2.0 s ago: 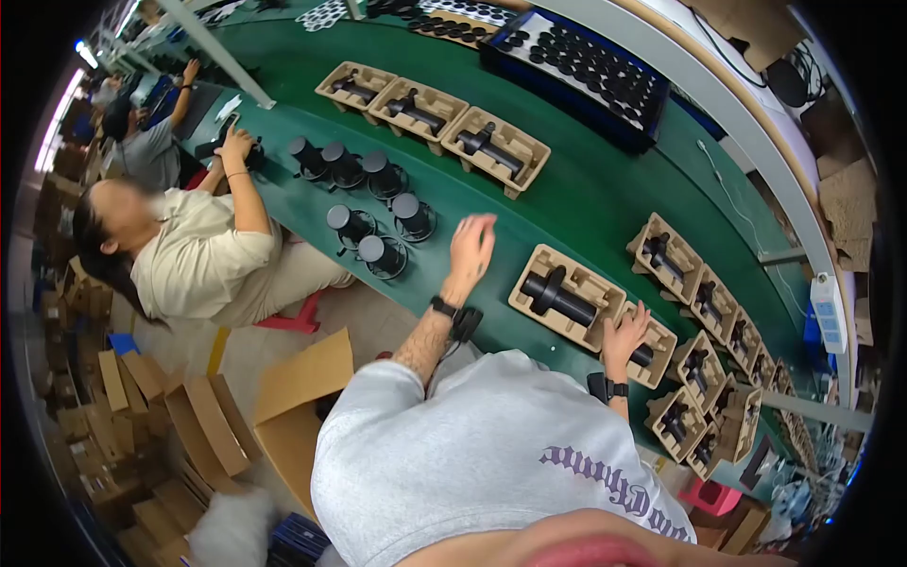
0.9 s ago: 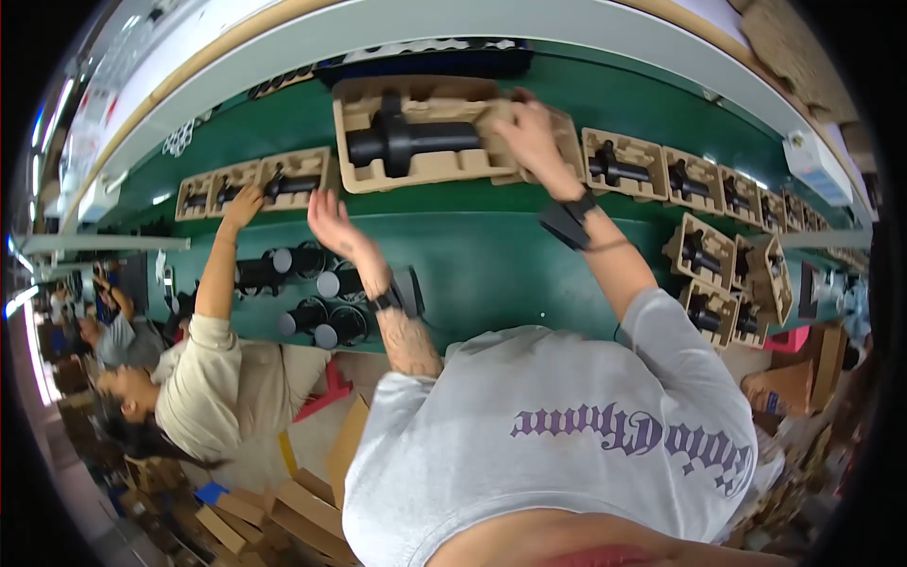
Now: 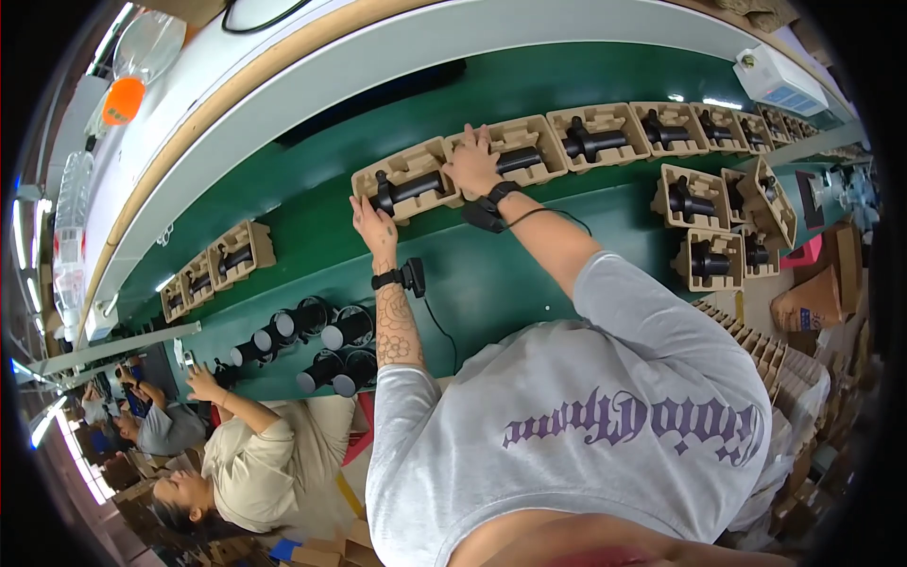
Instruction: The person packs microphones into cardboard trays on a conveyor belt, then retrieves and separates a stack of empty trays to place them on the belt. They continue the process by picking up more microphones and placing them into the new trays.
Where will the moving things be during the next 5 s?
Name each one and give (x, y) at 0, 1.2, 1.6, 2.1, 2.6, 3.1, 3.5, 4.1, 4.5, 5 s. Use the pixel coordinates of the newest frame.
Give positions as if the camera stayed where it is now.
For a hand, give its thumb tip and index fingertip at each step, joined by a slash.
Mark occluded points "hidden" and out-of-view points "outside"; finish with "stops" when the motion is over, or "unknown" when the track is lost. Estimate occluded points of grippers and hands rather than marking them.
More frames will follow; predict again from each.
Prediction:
cardboard tray with black microphone: (407, 184) (420, 183) (424, 175) (380, 200) (376, 194) (383, 189) (372, 189) (421, 185) stops
cardboard tray with black microphone: (510, 156) (533, 158) (535, 161) (491, 163) (479, 161) (488, 157) (468, 155) (525, 161) stops
cardboard tray with black microphone: (713, 261) (713, 261) (713, 261) (713, 261) (713, 261) (713, 261) (713, 261) (713, 261) (729, 270) (656, 191)
left hand: (379, 209)/(363, 195) (497, 181)/(488, 184) (474, 171)/(469, 169) (449, 180)/(442, 177) (439, 187)/(413, 179) (440, 171)/(423, 168) (435, 176)/(411, 162) (664, 197)/(661, 194) (686, 224)/(676, 228) (544, 271)/(539, 254)
right hand: (448, 167)/(459, 158) (569, 180)/(562, 171) (568, 169)/(562, 163) (582, 185)/(571, 162) (636, 231)/(628, 218) (643, 226)/(634, 213) (715, 248)/(713, 234) (743, 292)/(731, 291) (724, 292)/(717, 290) (664, 219)/(657, 223)

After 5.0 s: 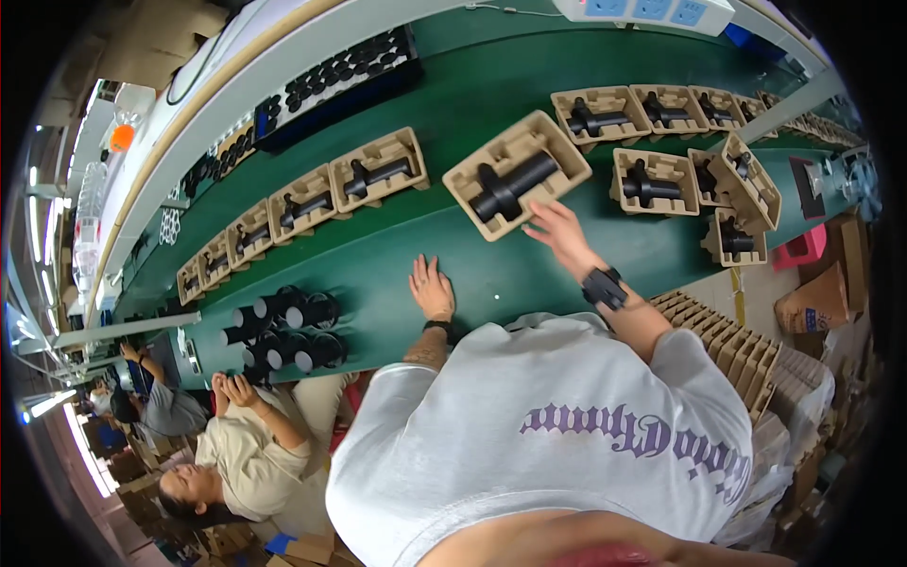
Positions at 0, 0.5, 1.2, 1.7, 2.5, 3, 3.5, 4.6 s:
cardboard tray with black microphone: (378, 170) (378, 170) (378, 170) (383, 170) (320, 210) stops
cardboard tray with black microphone: (516, 174) (514, 133) (523, 127) (539, 123) stops
cardboard tray with black microphone: (655, 181) (655, 181) (655, 181) (655, 181) (655, 181) (655, 181) (643, 181) (443, 145)
left hand: (439, 275)/(432, 260) (439, 278)/(433, 262) (439, 277)/(430, 260) (440, 279)/(430, 261) (443, 283)/(432, 265) (434, 284)/(426, 266) (427, 280)/(420, 262) (427, 290)/(416, 273)
right hand: (533, 203)/(530, 209) (518, 149)/(524, 149) (531, 153)/(527, 151) (438, 141)/(448, 140) (357, 198)/(365, 182) (506, 245)/(497, 253) (638, 200)/(638, 205) (450, 172)/(450, 173)

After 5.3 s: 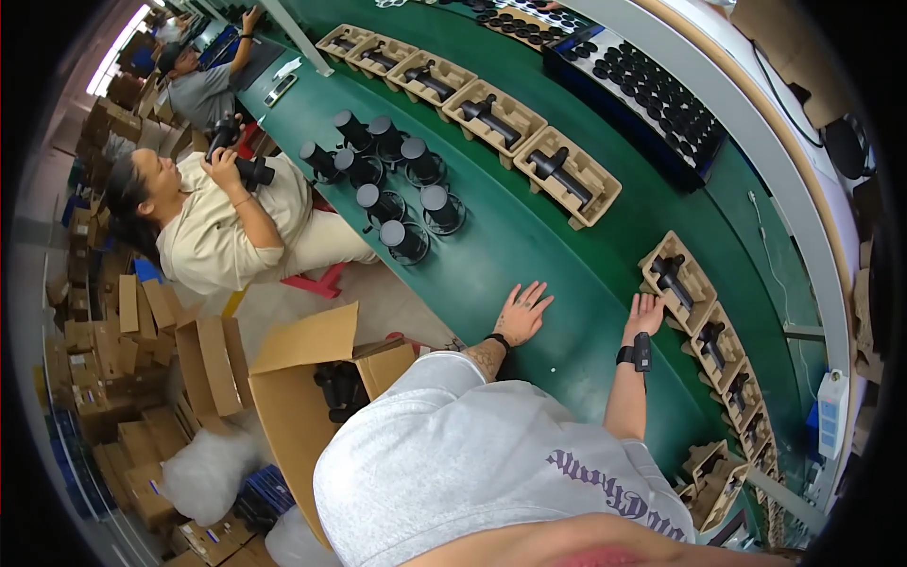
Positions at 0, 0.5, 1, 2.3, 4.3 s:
cardboard tray with black microphone: (493, 119) (493, 119) (493, 119) (493, 119) (543, 168)
cardboard tray with black microphone: (567, 176) (567, 176) (567, 176) (567, 176) (614, 236)
cardboard tray with black microphone: (677, 279) (684, 288) (684, 288) (669, 285) (678, 298)
cardboard tray with black microphone: (432, 79) (432, 79) (432, 79) (432, 79) (474, 115)
left hand: (539, 315)/(551, 296) (532, 301)/(544, 285) (593, 287)/(607, 275) (649, 294)/(661, 297) (511, 140)/(505, 136)
right hand: (663, 298)/(659, 297) (608, 365)/(608, 357) (641, 430)/(649, 425) (699, 378)/(714, 356) (559, 223)/(569, 204)

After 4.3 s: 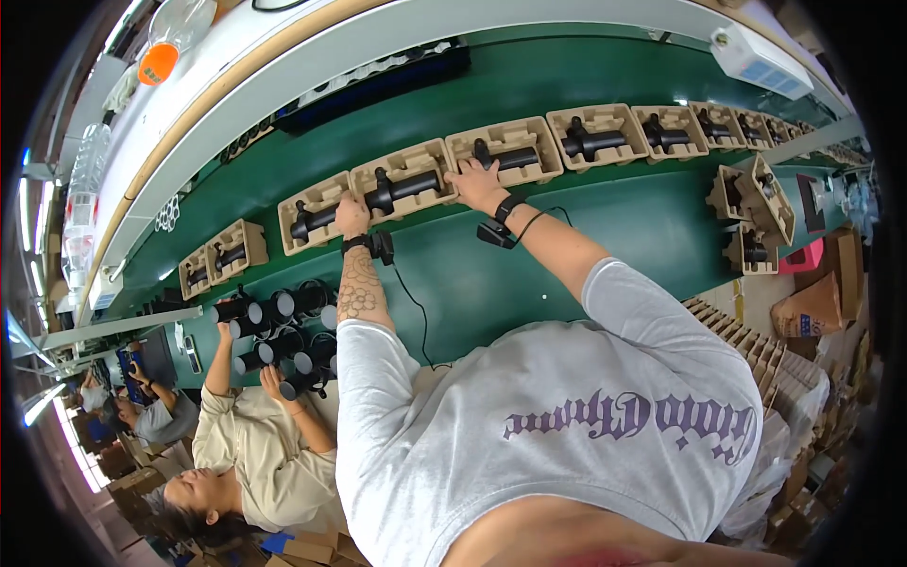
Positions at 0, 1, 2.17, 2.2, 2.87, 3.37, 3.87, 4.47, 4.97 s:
cardboard tray with black microphone: (402, 183) (427, 186) stops
cardboard tray with black microphone: (503, 156) (577, 172) stops
cardboard tray with black microphone: (317, 214) (335, 221) stops
cardboard tray with black microphone: (234, 251) (223, 265) (263, 247) (265, 245) (282, 232) (322, 258) stops
cardboard tray with black microphone: (196, 272) (196, 272) (208, 276) (208, 275) (227, 260) (221, 291) stops
left hand: (360, 192)/(353, 195) (247, 225)/(245, 232) (234, 266)/(232, 263) (234, 266)/(232, 262) (250, 252)/(248, 255) (244, 186)/(241, 176) (585, 289)/(593, 274) (636, 309)/(638, 299) (685, 326)/(687, 315)
right hand: (460, 199)/(449, 178) (517, 260)/(505, 237) (513, 262)/(499, 236) (511, 261)/(497, 236) (497, 264)/(483, 239) (486, 264)/(475, 244) (632, 303)/(628, 291) (736, 423)/(736, 431) (725, 351)/(732, 355)

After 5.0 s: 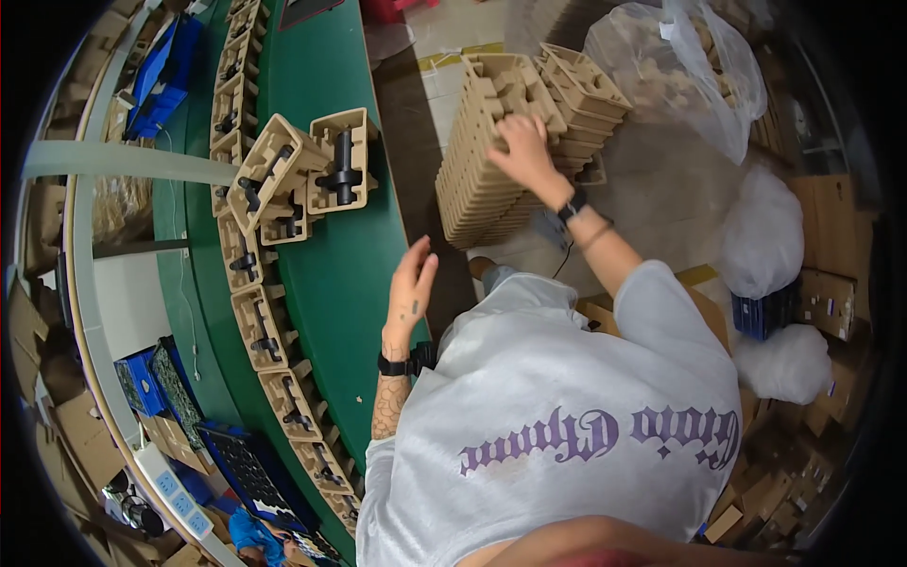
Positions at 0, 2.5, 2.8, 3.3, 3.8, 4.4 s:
stack of empty cardboard trays: (499, 128) (600, 137) (391, 308) (400, 388) (400, 393) (401, 408)
left hand: (434, 260)/(427, 241) (574, 231)/(551, 190) (444, 402)/(423, 378) (428, 493)/(437, 478) (406, 528)/(418, 520) (393, 502)/(390, 505)
right hand: (490, 152)/(500, 133) (518, 59)/(511, 64) (421, 240)/(421, 226) (354, 419)/(357, 392) (374, 461)/(373, 441) (377, 472)/(374, 451)

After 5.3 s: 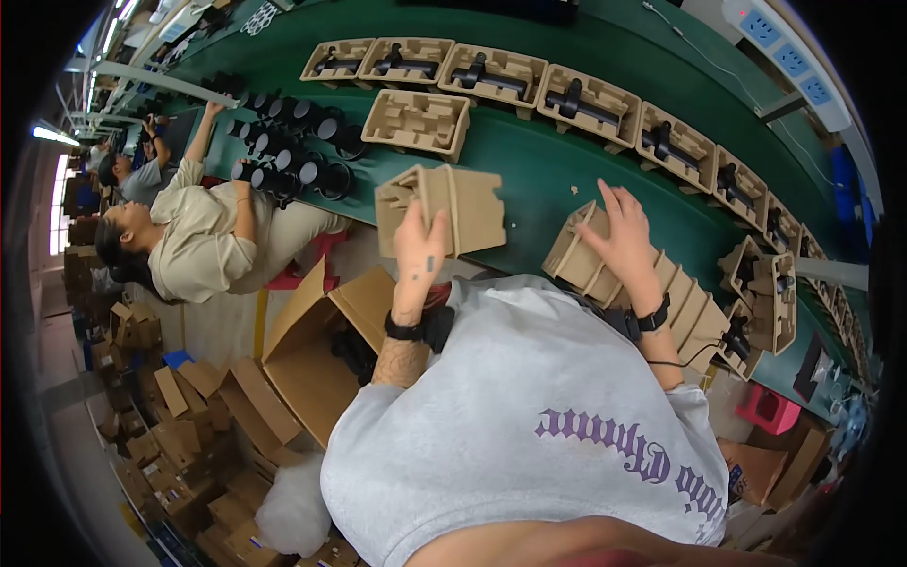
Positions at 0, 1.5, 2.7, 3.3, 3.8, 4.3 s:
stack of empty cardboard trays: (638, 283) (605, 262) (645, 304) (666, 305) stops
empty cardboard tray: (411, 213) (397, 184) stops
empty cardboard tray: (475, 210) (496, 131) stops
empty cardboard tray: hidden hidden (501, 230) (557, 266) (477, 243) (495, 211)
empty cardboard tray: hidden hidden (551, 235) (607, 271) (612, 160) (588, 182)
left hand: (445, 216)/(433, 205) (501, 195)/(505, 168) (497, 230)/(497, 224) (550, 260)/(555, 250) (522, 262)/(513, 259) (549, 232)/(533, 227)
right hand: (581, 226)/(598, 193) (537, 162)/(538, 143) (670, 269)/(673, 271) (611, 317)/(588, 245) (644, 214)/(658, 160) (628, 212)/(629, 174)

